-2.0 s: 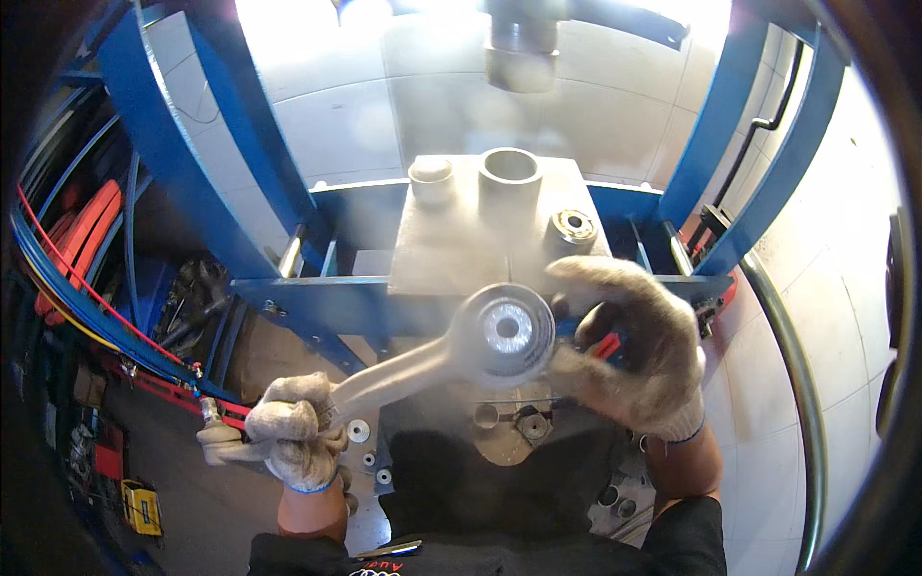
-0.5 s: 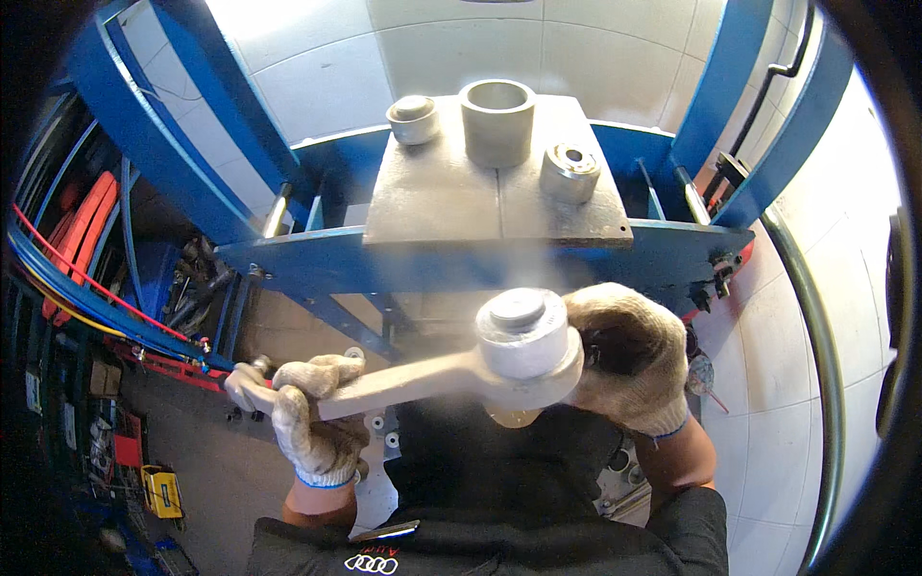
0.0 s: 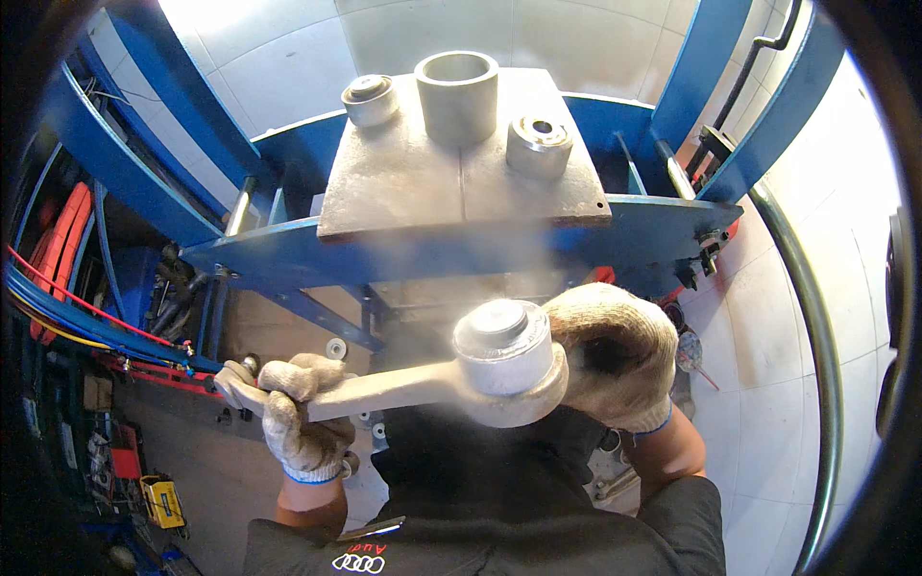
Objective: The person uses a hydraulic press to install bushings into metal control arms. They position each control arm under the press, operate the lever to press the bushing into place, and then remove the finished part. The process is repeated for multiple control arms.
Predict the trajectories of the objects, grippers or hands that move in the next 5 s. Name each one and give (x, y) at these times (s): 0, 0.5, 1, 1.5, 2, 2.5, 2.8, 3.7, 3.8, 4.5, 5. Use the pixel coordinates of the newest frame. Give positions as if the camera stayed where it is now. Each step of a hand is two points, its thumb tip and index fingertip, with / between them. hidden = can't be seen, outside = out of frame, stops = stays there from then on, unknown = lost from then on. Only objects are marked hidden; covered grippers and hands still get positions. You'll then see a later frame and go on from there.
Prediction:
metal control arm with bushing: (411, 384) (408, 384) (405, 386) (368, 383) (365, 384) (358, 393) (354, 396) (363, 379) (368, 381) (369, 423) (390, 381)
left hand: (275, 405)/(300, 386) (284, 421)/(288, 377) (274, 405)/(296, 369) (253, 400)/(268, 378) (257, 406)/(271, 394) (242, 430)/(259, 401) (242, 437)/(256, 406) (259, 403)/(280, 390) (265, 406)/(288, 398) (333, 477)/(328, 443) (359, 423)/(346, 400)
right hand: (529, 386)/(532, 326) (529, 392)/(539, 338) (550, 376)/(553, 334) (511, 392)/(519, 338) (501, 392)/(510, 354) (510, 382)/(511, 340) (503, 374)/(505, 336) (491, 393)/(497, 329) (502, 392)/(503, 334) (480, 429)/(474, 309) (473, 353)/(475, 336)

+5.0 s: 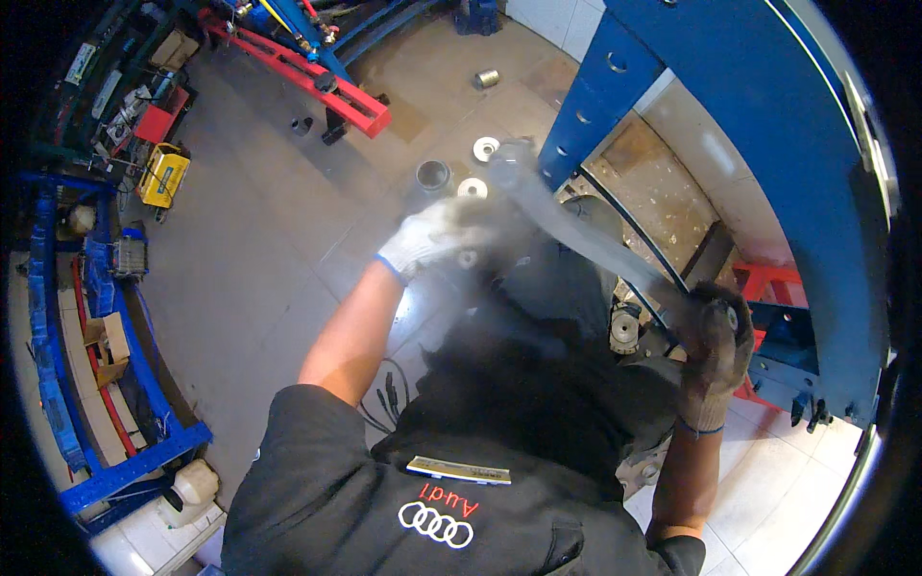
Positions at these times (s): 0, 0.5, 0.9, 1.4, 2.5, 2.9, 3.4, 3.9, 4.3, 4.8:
metal control arm with bushing: (594, 245) (656, 297) (692, 304) (785, 437) (770, 460) (767, 460) (786, 454) (845, 447) (853, 425) hidden
shiny steel press cup: hidden hidden (627, 257) (791, 387) (771, 418) (772, 413) (771, 385) (837, 379) hidden hidden
left hand: (488, 245)/(488, 210) (478, 251)/(467, 236) (649, 341)/(621, 199) (762, 464)/(810, 324) (739, 452)/(814, 382) (738, 459)/(809, 379) (757, 454)/(783, 323) (847, 385)/(864, 264) unknown
right hand: (716, 313)/(707, 293) (685, 386)/(731, 358) (669, 375)/(738, 336) (743, 435)/(825, 394) (723, 450)/(818, 412) (724, 446)/(819, 410) (764, 436)/(831, 410) unknown

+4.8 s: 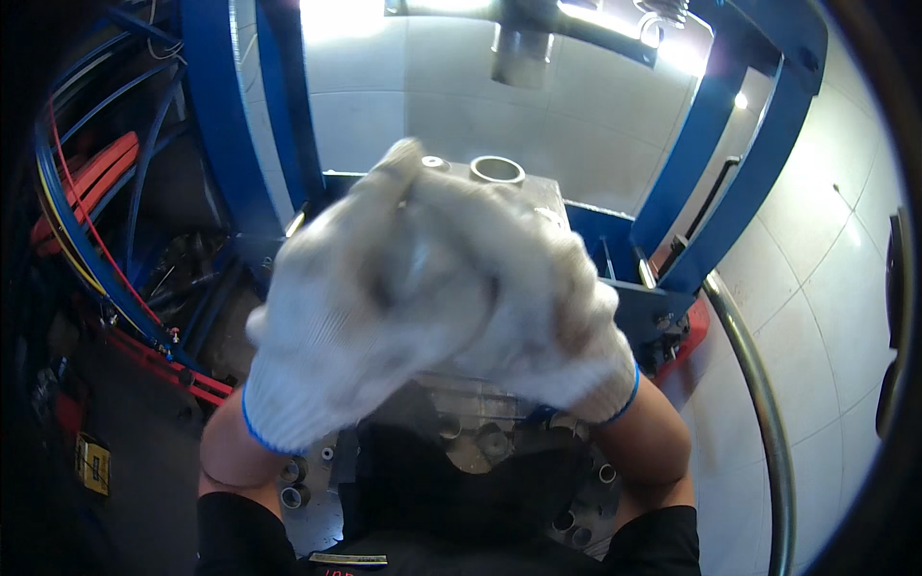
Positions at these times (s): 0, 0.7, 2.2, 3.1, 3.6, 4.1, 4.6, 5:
metal control arm with bushing: (262, 325) (404, 229) (379, 192) (380, 190) stops
shiny steel press cup: (425, 266) (542, 122) (509, 122) stops
left hand: (498, 296)/(414, 151) (317, 278)/(339, 229) (316, 199)/(328, 181) (327, 198)/(334, 180) (348, 205)/(345, 180) stops
right hand: (443, 305)/(442, 186) (534, 128)/(522, 122) (505, 111)/(510, 94) (501, 137)/(510, 94) (502, 141)/(510, 97) (500, 154)/(510, 97) (509, 195)/(503, 118) (500, 185)/(498, 128)

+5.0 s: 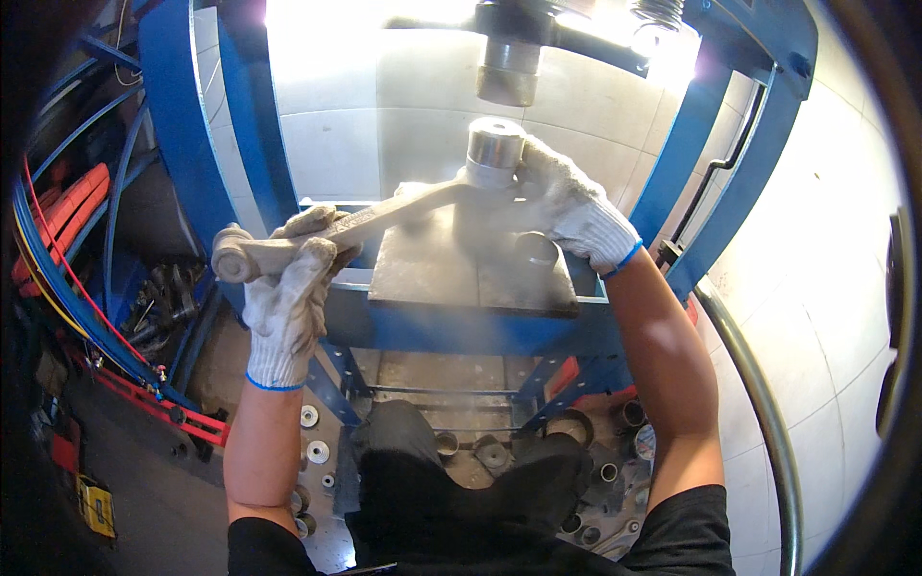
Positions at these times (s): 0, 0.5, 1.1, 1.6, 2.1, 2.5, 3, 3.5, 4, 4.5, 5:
shiny steel press cup: (496, 143) (494, 143) (536, 201) (532, 209) (529, 219) stops
short steel press cup with hole: (534, 255) (534, 255) (534, 255) (561, 219) (501, 135) (498, 139) stops
right hand: (486, 209)/(480, 147) (482, 210)/(475, 158) (528, 210)/(535, 182) (532, 236)/(535, 194) (488, 158)/(494, 113) (493, 168)/(494, 115) (487, 161)/(493, 125) (482, 172)/(487, 125) (483, 162)/(482, 127) (482, 164)/(480, 135) (481, 169)/(482, 142)

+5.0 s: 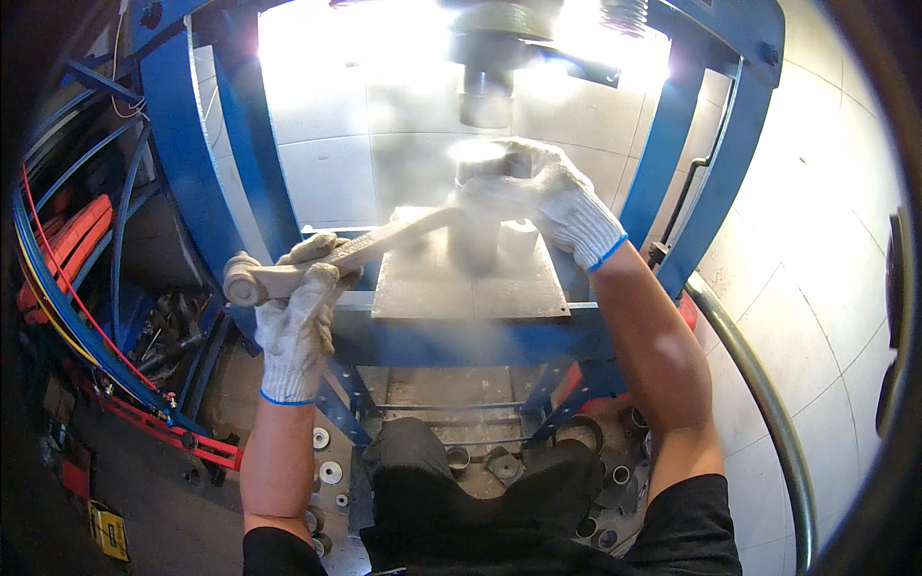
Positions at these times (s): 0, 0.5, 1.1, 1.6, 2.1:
left hand: (327, 267)/(318, 241) (305, 265)/(303, 238) (295, 264)/(294, 234) (297, 264)/(295, 237) (319, 269)/(312, 240)
right hand: (469, 191)/(468, 164) (557, 242)/(571, 199) (653, 346)/(653, 363) (743, 392)/(749, 369) unknown

